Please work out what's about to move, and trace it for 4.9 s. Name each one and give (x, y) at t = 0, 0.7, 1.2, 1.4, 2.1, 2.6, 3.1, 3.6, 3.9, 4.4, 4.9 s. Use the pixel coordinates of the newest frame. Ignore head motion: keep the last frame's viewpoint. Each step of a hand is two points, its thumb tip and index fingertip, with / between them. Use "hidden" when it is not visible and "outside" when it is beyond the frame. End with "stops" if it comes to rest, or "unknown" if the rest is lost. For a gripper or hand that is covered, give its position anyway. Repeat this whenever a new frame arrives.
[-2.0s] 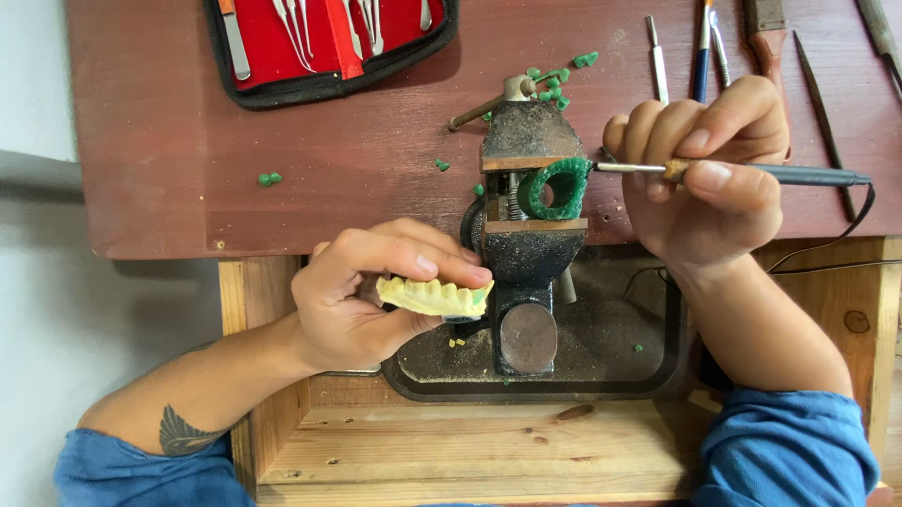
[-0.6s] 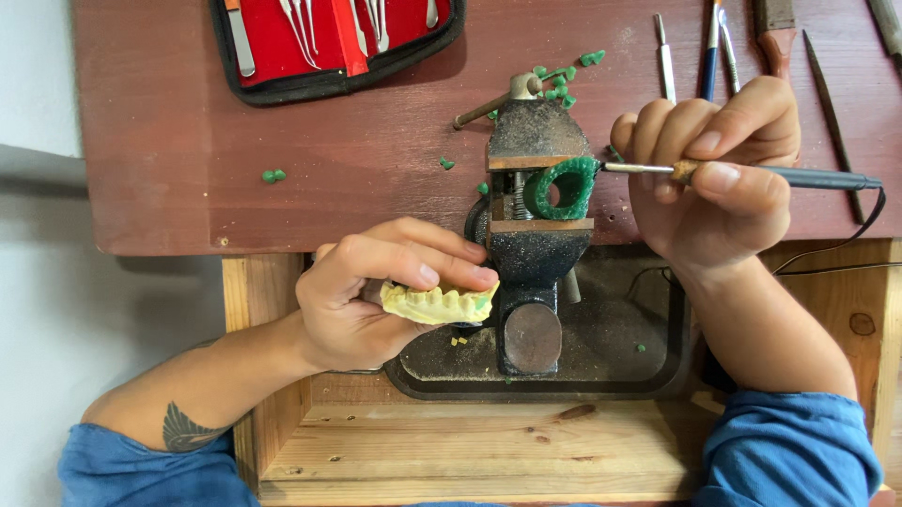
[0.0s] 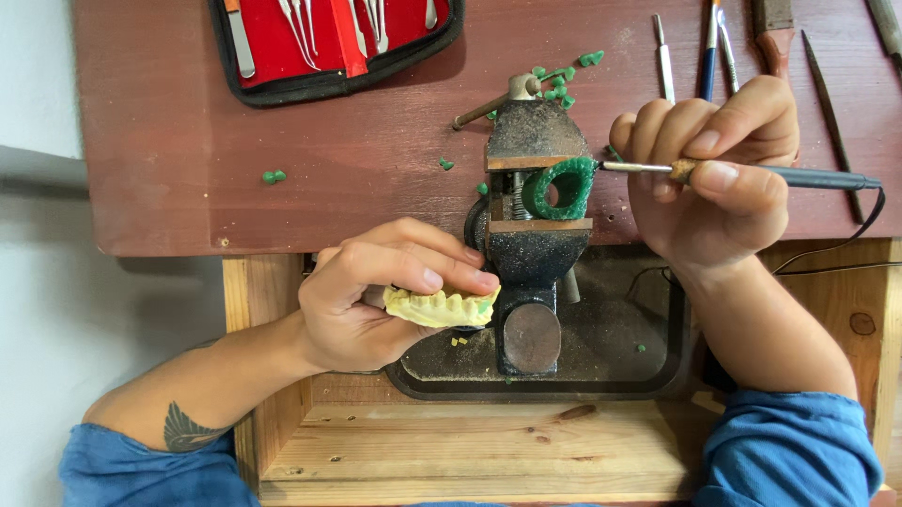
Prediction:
yellow dental cast: (441, 307) (453, 328) stops
corded electric wax pen: (769, 176) (726, 306) (694, 340) stops
left hand: (449, 322)/(430, 286) (440, 341)/(441, 311) (441, 339)/(440, 310) (446, 336)/(440, 308) (439, 335)/(440, 308) (451, 333)/(440, 306) (442, 335)/(441, 306) stops
right hand: (701, 174)/(709, 151) (646, 316)/(654, 289) (590, 342)/(603, 326) stops

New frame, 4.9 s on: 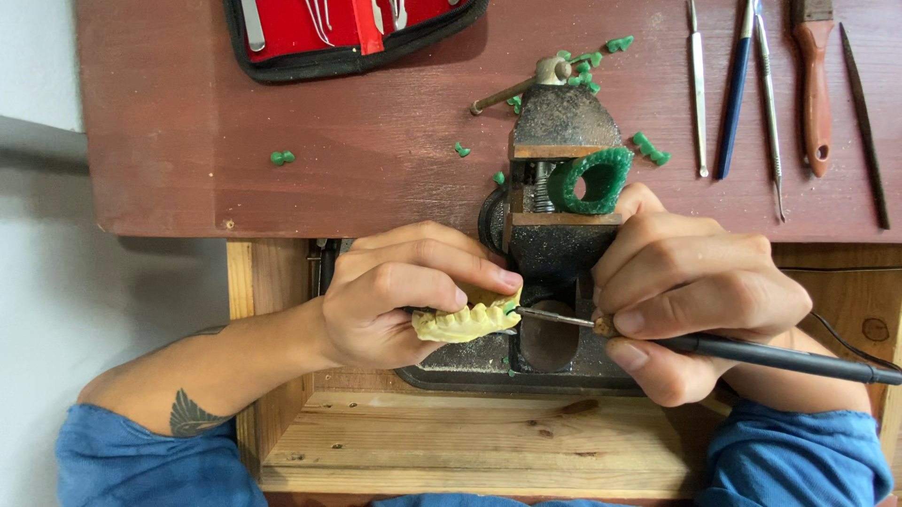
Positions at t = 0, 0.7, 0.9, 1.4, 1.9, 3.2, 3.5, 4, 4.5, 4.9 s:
yellow dental cast: (469, 323) (467, 322) (467, 323) (468, 323) (466, 325) (455, 307) (462, 308) (468, 314) (467, 298) (471, 296)
corded electric wax pen: (730, 349) (728, 349) (730, 350) (731, 351) (780, 303) (822, 168) stops
left hand: (462, 332)/(460, 301) (463, 331)/(459, 302) (464, 331)/(458, 302) (467, 329)/(460, 300) (466, 335)/(453, 307) (458, 311)/(452, 270) (457, 310)/(461, 271) (460, 315)/(461, 281) (458, 305)/(448, 268) (446, 317)/(454, 281)
right hand: (618, 343)/(631, 327) (613, 338)/(627, 323) (615, 338)/(628, 321) (613, 339)/(628, 324) (702, 315)/(712, 278) (747, 164)/(758, 136) stops

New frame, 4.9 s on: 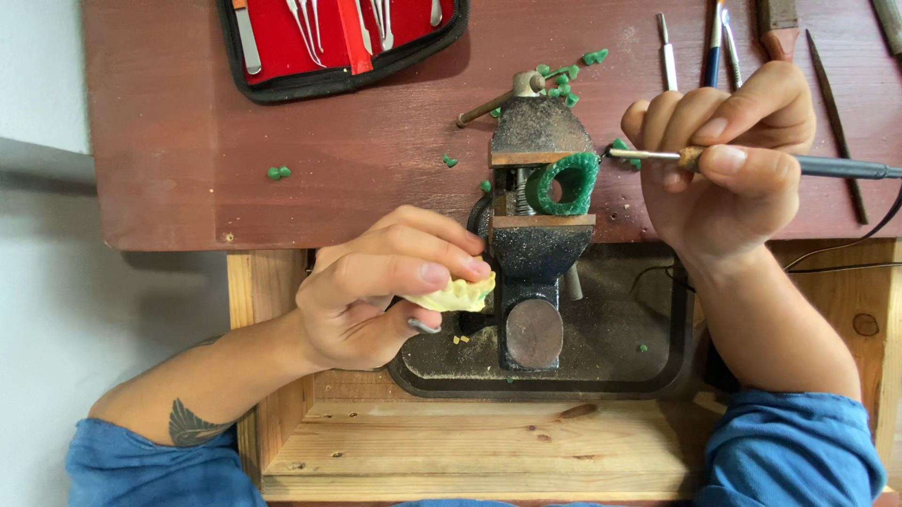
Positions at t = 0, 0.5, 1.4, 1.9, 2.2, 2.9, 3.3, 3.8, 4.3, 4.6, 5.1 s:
yellow dental cast: (454, 293) (459, 269) (463, 285) (477, 292) stops
corded electric wax pen: (782, 163) (780, 164) (790, 197) (712, 329) (709, 333) (705, 335) (709, 330) (708, 325) (711, 330) (706, 330) (705, 335)
left hand: (431, 313)/(436, 278) (412, 329)/(429, 328) (428, 347)/(388, 272) (452, 352)/(406, 285) (455, 354)/(407, 287) (451, 355)/(408, 291) (453, 353)/(410, 290) (453, 354)/(411, 289) (441, 359)/(413, 284) stops
right hand: (710, 160)/(719, 140) (709, 158)/(717, 141) (719, 206)/(727, 175) (607, 327)/(617, 313) (604, 331)/(612, 314) (603, 332)/(614, 320) (611, 325)/(620, 313) (608, 323)/(620, 311) (611, 326)/(620, 316) (603, 328)/(616, 316) (599, 333)/(613, 321)

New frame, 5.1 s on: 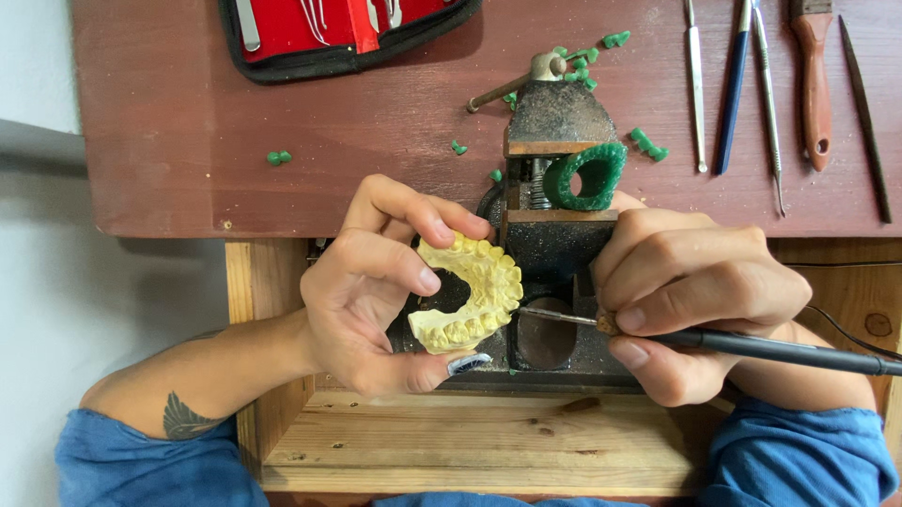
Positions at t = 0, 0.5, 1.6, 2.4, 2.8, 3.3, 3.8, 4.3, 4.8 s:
yellow dental cast: (490, 287) (489, 286) (490, 286) (479, 286) (475, 285) (475, 300) (476, 298) (470, 266) (452, 289)
corded electric wax pen: (734, 344) (735, 344) (733, 342) (855, 174) (839, 163) (823, 162) stops
left hand: (451, 363)/(424, 285) (454, 360)/(425, 284) (447, 367)/(426, 284) (438, 355)/(393, 236) (442, 353)/(393, 216) (450, 362)/(426, 291) (453, 354)/(426, 308) (411, 323)/(413, 287) (432, 305)/(435, 254)
right hand: (618, 337)/(633, 325) (620, 339)/(635, 329) (614, 332)/(629, 318) (793, 177)/(800, 148) (758, 161)/(766, 132) (744, 160)/(754, 132) stops

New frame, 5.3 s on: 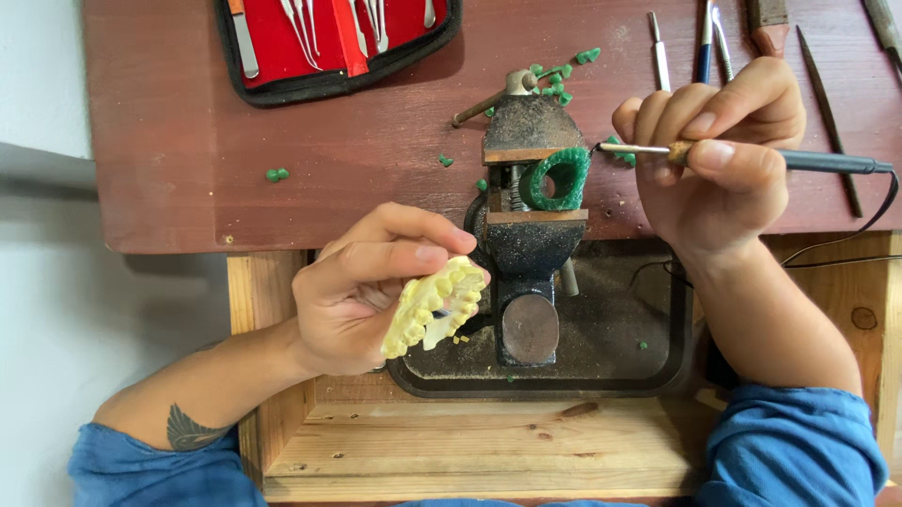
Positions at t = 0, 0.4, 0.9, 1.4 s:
yellow dental cast: (440, 294) (443, 304) (451, 315) (448, 294)
left hand: (441, 305)/(438, 258) (447, 296)/(447, 264) (440, 298)/(453, 270) (453, 314)/(438, 257)

